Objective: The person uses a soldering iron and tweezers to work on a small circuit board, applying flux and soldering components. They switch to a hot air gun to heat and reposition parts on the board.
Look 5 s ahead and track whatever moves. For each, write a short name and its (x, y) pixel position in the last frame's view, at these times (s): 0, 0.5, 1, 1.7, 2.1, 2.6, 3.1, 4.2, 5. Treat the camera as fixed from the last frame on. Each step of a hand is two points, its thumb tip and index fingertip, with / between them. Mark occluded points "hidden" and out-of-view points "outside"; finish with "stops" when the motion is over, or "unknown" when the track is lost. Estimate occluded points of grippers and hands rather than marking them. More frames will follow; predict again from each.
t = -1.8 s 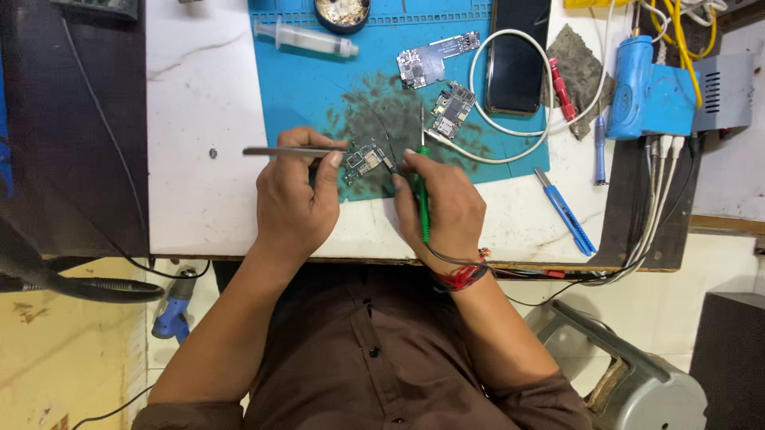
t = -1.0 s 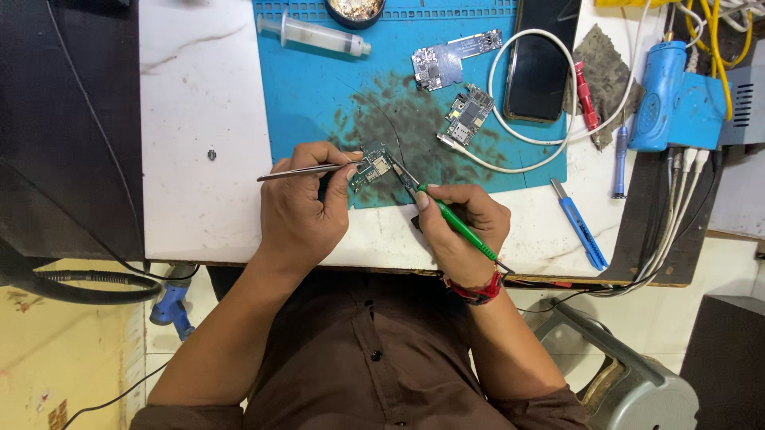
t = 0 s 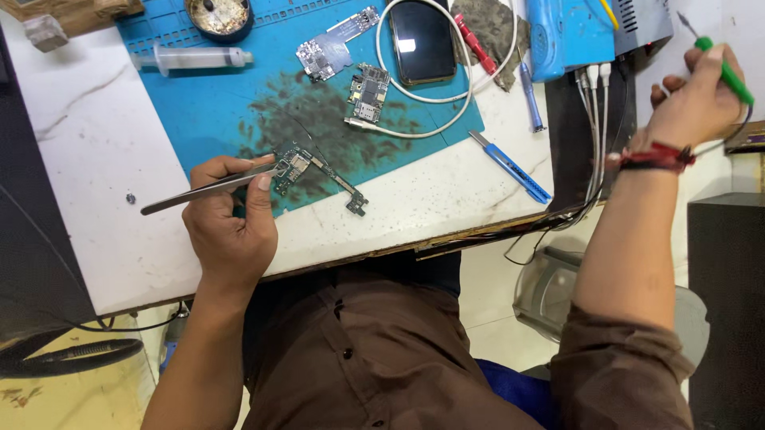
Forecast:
green soldering iron: (721, 66) (664, 11) (660, 19) (652, 39) (652, 39) (652, 39) (652, 39) (652, 39) hidden
metal tweezers: (213, 188) (194, 206) (308, 268) (371, 263) (385, 230) (384, 233) (323, 286) (405, 254) (369, 206)
L-shaped green circuit board: (298, 166) (298, 166) (298, 166) (265, 153) (268, 172) (271, 178) stops
black and yellow hot air gun: hidden hidden hidden hidden hidden outside outside (97, 334) (106, 100)
left hand: (264, 175)/(260, 168) (253, 182)/(238, 175) (347, 280)/(311, 225) (288, 172)/(228, 126) (274, 197)/(265, 151) outside (46, 346)/outside (120, 324)/(94, 304) (128, 35)/(148, 86)
right hand: (721, 52)/(711, 45) (709, 7)/(677, 15) (317, 249)/(307, 204) (337, 235)/(324, 217) (354, 206)/(352, 187) (353, 211)/(344, 193) (301, 293)/(293, 294) (384, 241)/(374, 190) (344, 198)/(342, 179)

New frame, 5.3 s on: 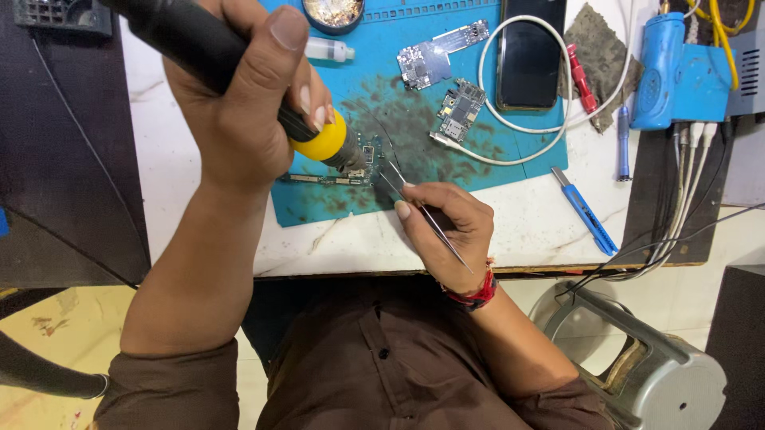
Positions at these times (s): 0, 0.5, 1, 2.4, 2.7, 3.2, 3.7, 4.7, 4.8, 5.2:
black and yellow hot air gun: (241, 76) (246, 76) (252, 79) (252, 77) stops
left hand: (289, 26)/(282, 73) (303, 30)/(289, 74) (312, 37)/(293, 82) (315, 40)/(296, 84) (317, 38)/(298, 82) (320, 43)/(302, 84) stops
right hand: (404, 208)/(407, 189) (401, 207)/(414, 199) (399, 207)/(412, 199) (399, 206)/(412, 198) (401, 205)/(413, 199) (403, 206)/(414, 200) (400, 206)/(412, 200) (399, 206)/(411, 200) (398, 206)/(410, 200) (410, 200)/(424, 195)

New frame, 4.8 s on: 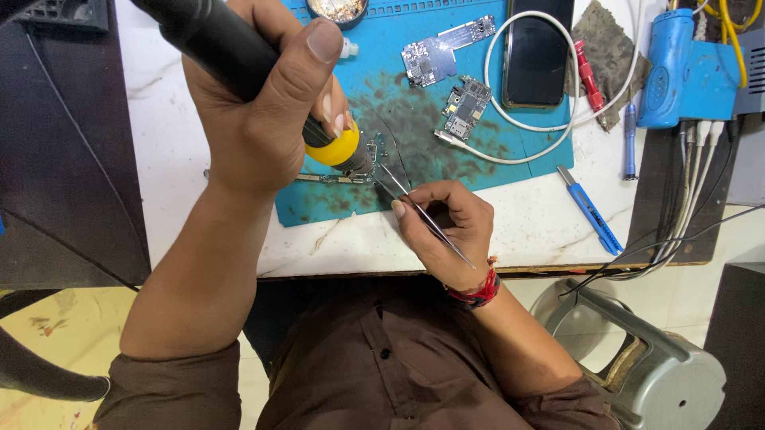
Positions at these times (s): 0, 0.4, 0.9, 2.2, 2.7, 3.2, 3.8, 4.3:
right hand: (400, 205)/(413, 199) (412, 198)/(427, 193) (422, 200)/(432, 195) (412, 208)/(422, 200) stops

